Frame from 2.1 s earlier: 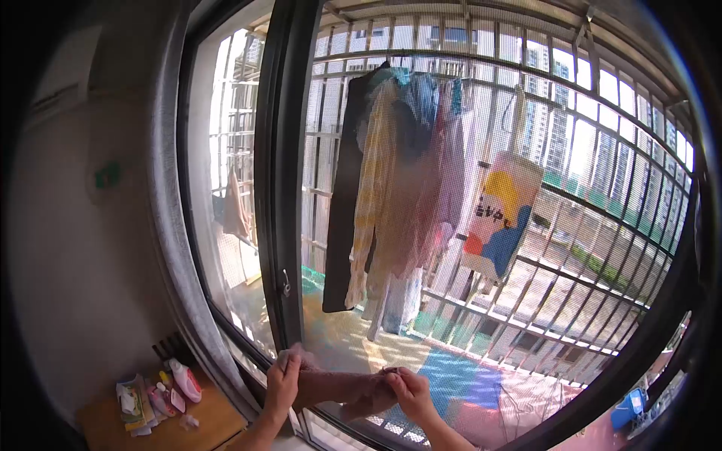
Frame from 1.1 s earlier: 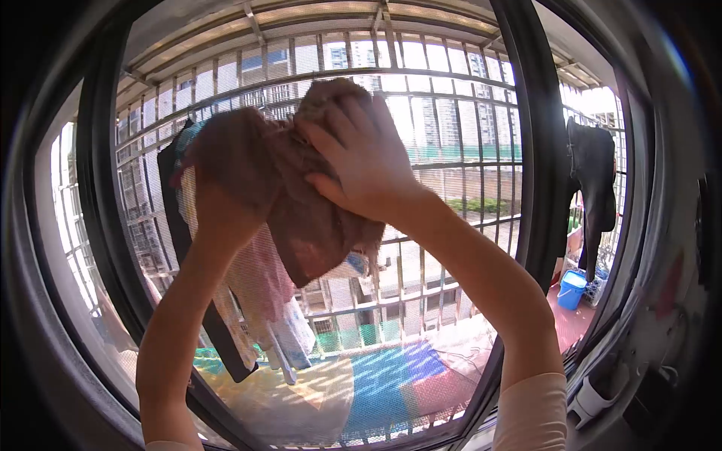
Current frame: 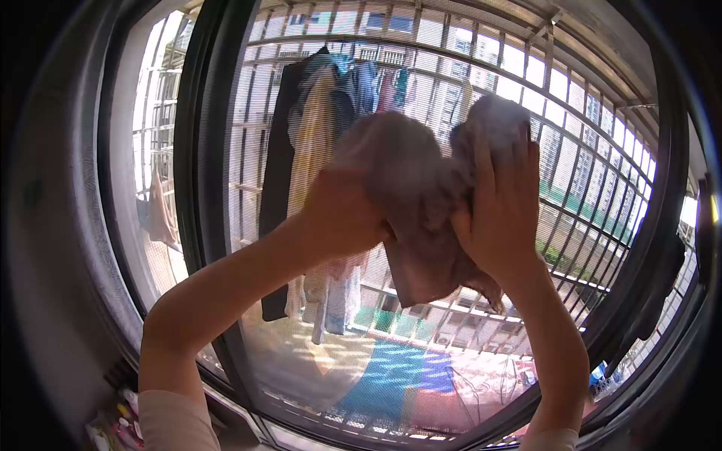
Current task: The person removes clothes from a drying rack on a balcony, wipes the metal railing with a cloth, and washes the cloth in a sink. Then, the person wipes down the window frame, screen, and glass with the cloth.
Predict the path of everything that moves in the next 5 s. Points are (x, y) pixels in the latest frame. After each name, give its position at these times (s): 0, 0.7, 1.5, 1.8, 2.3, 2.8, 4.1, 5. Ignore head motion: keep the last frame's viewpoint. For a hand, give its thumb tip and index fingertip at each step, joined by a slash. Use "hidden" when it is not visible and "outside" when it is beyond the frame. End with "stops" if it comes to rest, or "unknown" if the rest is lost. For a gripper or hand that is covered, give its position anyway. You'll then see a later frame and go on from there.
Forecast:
brown cleaning cloth: (429, 203) (254, 31) (378, 250) (422, 333) (483, 384) (553, 330) (258, 270) (303, 381)
left hand: (401, 197)/(415, 155) (245, 66)/(245, 55) unknown
right hand: (460, 190)/(476, 130) outside unknown

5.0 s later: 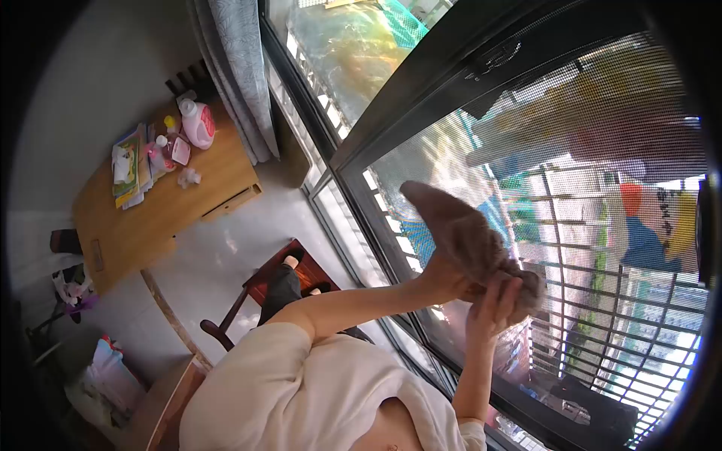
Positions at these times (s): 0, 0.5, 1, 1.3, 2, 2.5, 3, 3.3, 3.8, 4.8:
brown cleaning cloth: (476, 246) (377, 151) (365, 216) (411, 274) (361, 180) (294, 116) (305, 124) (314, 149) (379, 213) (580, 5)
left hand: (486, 275)/(488, 240) (406, 160)/(389, 139) (377, 224)/(372, 212) (420, 286)/(421, 273) (379, 195)/(373, 178) (301, 125)/(301, 126) (312, 128)/(309, 126) (318, 149)/(321, 145) (375, 200)/(373, 201) (563, 10)/outside
right hand: (489, 285)/(500, 268) (380, 164)/(377, 140) (370, 233)/(365, 218) (414, 293)/(410, 275) (368, 197)/(364, 181) (309, 136)/(310, 117) (311, 148)/(311, 128) (318, 161)/(316, 147) (417, 222)/(412, 199) unknown

